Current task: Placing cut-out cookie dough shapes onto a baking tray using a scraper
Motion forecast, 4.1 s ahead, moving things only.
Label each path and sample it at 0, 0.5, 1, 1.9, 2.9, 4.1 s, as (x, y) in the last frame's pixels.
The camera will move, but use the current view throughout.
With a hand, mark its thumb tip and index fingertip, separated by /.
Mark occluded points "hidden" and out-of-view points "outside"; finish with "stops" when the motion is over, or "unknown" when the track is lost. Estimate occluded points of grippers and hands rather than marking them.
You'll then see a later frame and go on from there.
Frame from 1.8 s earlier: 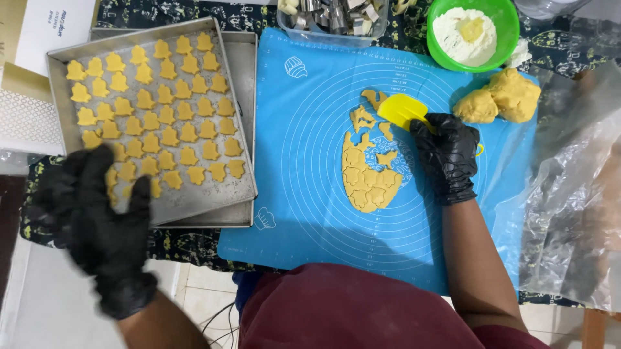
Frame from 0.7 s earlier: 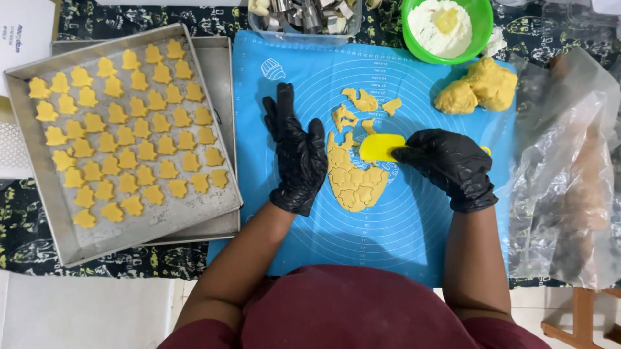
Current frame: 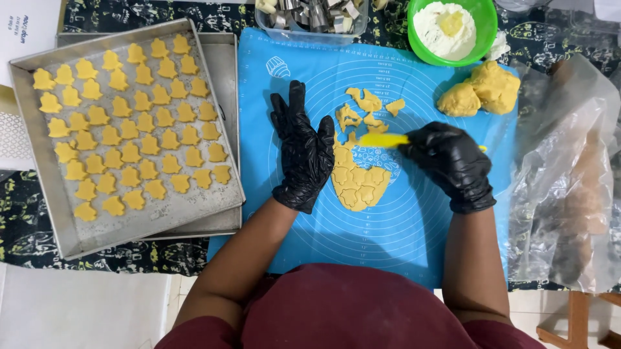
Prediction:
yellow plastic scraper: (386, 141) (374, 142) (377, 139) (382, 135) (397, 125) (362, 148)
left hand: (336, 106)/(292, 91) (334, 107)/(296, 92) (336, 108)/(299, 95) (360, 151)/(356, 116) (343, 152)/(355, 134) (336, 156)/(320, 111)
right hand: (403, 151)/(406, 141) (396, 151)/(400, 139) (391, 153)/(401, 139) (408, 148)/(421, 121) (408, 144)/(422, 128) (430, 127)/(423, 125)

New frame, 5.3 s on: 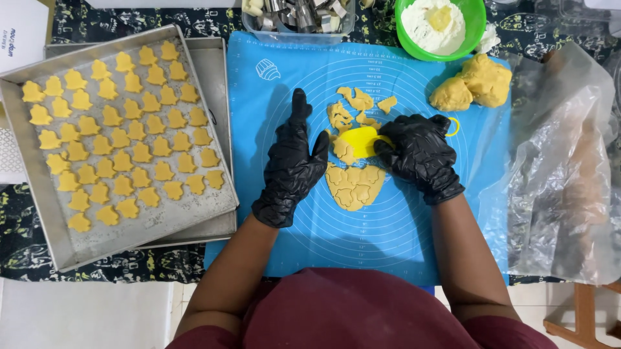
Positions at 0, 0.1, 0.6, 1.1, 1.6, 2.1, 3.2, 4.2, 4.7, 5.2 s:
yellow plastic scraper: (364, 142) (364, 140) (366, 135) (383, 122) (381, 123) (379, 122) (392, 115) (394, 162) (406, 171) (388, 161)
bell-shaped dough cutout: (343, 149) (343, 147) (338, 140) (271, 171) (220, 200) stops
bell-shaped dough cutout: (369, 175) (369, 175) (369, 175) (369, 175) (369, 175) (369, 175) (369, 175) (369, 175) (382, 176) (367, 164)
left hand: (332, 129)/(301, 100) (328, 135)/(310, 103) (338, 142)/(317, 108) (276, 194)/(258, 143) (217, 192)/(215, 177) (223, 190)/(218, 184) (320, 184)/(313, 163) (363, 189)/(342, 143) (360, 184)/(324, 139) (370, 166)/(348, 126)
right hand: (403, 132)/(412, 111) (401, 133)/(410, 111) (391, 142)/(400, 114) (399, 129)/(416, 107) (396, 121)/(415, 108) (388, 141)/(405, 115) (407, 120)/(415, 112) (406, 171)/(415, 144) (436, 179)/(434, 174) (404, 170)/(411, 153)

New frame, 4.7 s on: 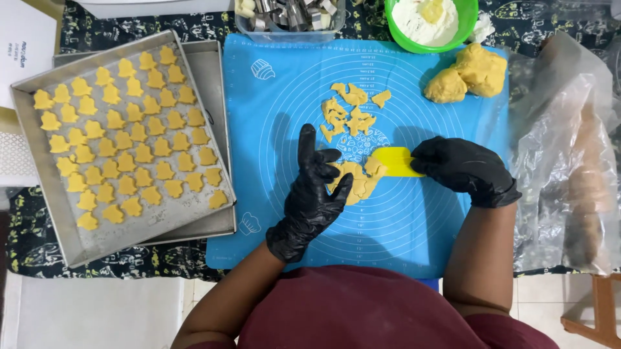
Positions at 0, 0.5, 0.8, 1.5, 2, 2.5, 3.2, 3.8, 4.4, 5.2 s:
yellow plastic scraper: (397, 162) (383, 154) (388, 147) (384, 122) (384, 122) (386, 119) (370, 145) (368, 144) (373, 138) (374, 138)
bell-shaped dough cutout: (374, 168) (361, 157) (353, 151) (178, 205) (191, 209) (180, 206) (180, 206) (178, 205) (174, 207) (190, 208)
left hand: (351, 176)/(313, 133) (363, 159)/(339, 120) (349, 156)/(325, 121) (174, 211)/(172, 187) (186, 208)/(179, 195) (171, 205)/(172, 188) (269, 210)/(276, 196) (202, 204)/(163, 196) (160, 203)/(157, 176) (168, 208)/(155, 184)
right hand: (427, 169)/(425, 164) (398, 163)/(406, 145) (401, 152)/(414, 132) (399, 135)/(404, 123) (402, 149)/(408, 117) (402, 125)/(424, 123) (390, 156)/(395, 142) (384, 158)/(393, 138) (391, 150)/(398, 133) (391, 149)/(398, 136)

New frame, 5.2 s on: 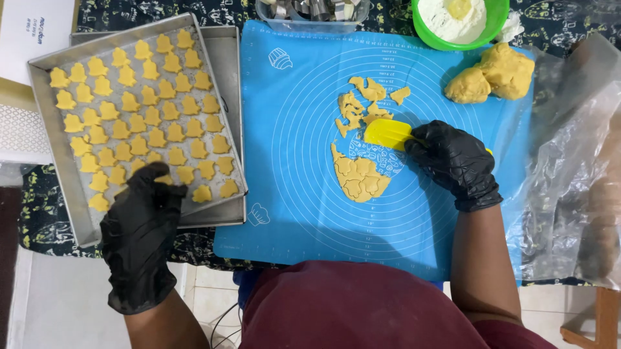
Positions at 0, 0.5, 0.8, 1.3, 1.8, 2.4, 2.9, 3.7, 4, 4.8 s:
yellow plastic scraper: (391, 135) (393, 136) (385, 141) (383, 150) (377, 153) (382, 158) (388, 145) (387, 137) (393, 132) (394, 132)
bell-shaped dough cutout: (362, 166) (362, 166) (362, 166) (362, 166) (362, 166) (362, 166) (369, 151) (352, 142) (314, 163) (182, 196)
left hand: (179, 193)/(168, 168) (201, 180)/(182, 176) (216, 187)/(187, 155) (357, 157)/(337, 113) (360, 158)/(330, 114) (360, 156)/(327, 113) (369, 147)/(346, 112) (350, 147)/(330, 108) (291, 150)/(281, 109) (179, 208)/(178, 165)
right hand: (408, 147)/(416, 134) (410, 144)/(417, 132) (405, 156)/(410, 137) (413, 148)/(431, 141) (394, 150)/(441, 152) (436, 136)/(439, 139) (409, 155)/(410, 138) (408, 155)/(417, 122) (411, 145)/(418, 123) (409, 139)/(418, 129)

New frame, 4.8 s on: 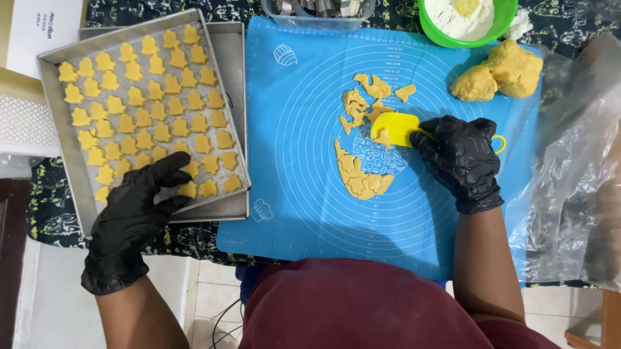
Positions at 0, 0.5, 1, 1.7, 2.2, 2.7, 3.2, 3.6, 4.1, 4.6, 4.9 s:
yellow plastic scraper: (399, 129) (403, 118) (390, 129) (369, 157) (375, 153) (376, 146) (382, 143) (382, 142) (383, 141) (381, 140) (366, 161)
bell-shaped dough cutout: (347, 163) (347, 163) (347, 163) (347, 163) (348, 156) (343, 148) (169, 189) (168, 203) (164, 194) stops
left hand: (183, 201)/(183, 159) (221, 175)/(217, 157) (342, 156)/(321, 113) (339, 159)/(322, 111) (331, 153)/(313, 120) (337, 148)/(320, 115) (166, 198)/(151, 148) (159, 203)/(157, 178) (148, 196)/(143, 156) (356, 179)/(324, 131) (355, 182)/(318, 130)
right hand: (414, 136)/(424, 126) (426, 127)/(428, 121) (418, 145)/(423, 129) (402, 155)/(421, 144) (396, 151)/(438, 145) (401, 164)/(403, 151) (402, 151)/(412, 135) (401, 151)/(412, 134) (404, 150)/(411, 133) (403, 135)/(430, 136) (391, 166)/(400, 151)

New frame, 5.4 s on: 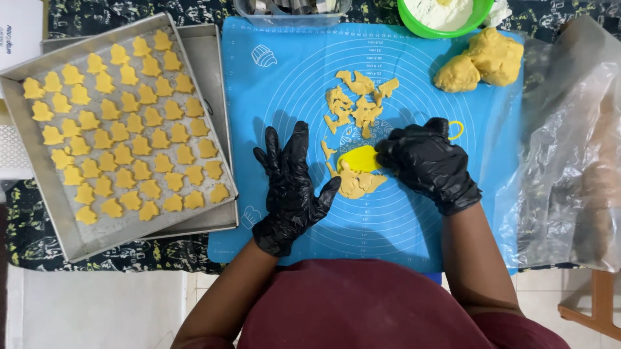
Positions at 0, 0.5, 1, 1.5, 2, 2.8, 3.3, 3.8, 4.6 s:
yellow plastic scraper: (362, 159) (371, 164) (372, 160) (368, 148) (380, 136) (380, 136) (380, 131) (365, 129) (391, 112)
bell-shaped dough cutout: (349, 184) (349, 184) (349, 173) (338, 164) (151, 189) (131, 225) stops
bell-shaped dough cutout: (366, 181) (366, 181) (367, 173) (363, 162) (372, 148) (371, 148) (369, 141) (351, 132) (112, 191)
left hand: (344, 166)/(299, 127) (337, 175)/(305, 129) (332, 173)/(301, 131) (320, 156)/(311, 135) (157, 200)/(139, 169) (115, 224)/(109, 205) (217, 176)/(200, 152) (347, 147)/(339, 128) (123, 193)/(106, 170)
right hand: (406, 135)/(413, 143) (397, 163)/(402, 158) (396, 159)/(396, 148) (393, 157)/(395, 140) (400, 140)/(403, 130) (398, 141)/(402, 131) (396, 136)/(399, 129) (380, 143)/(387, 130) (408, 127)/(414, 122)

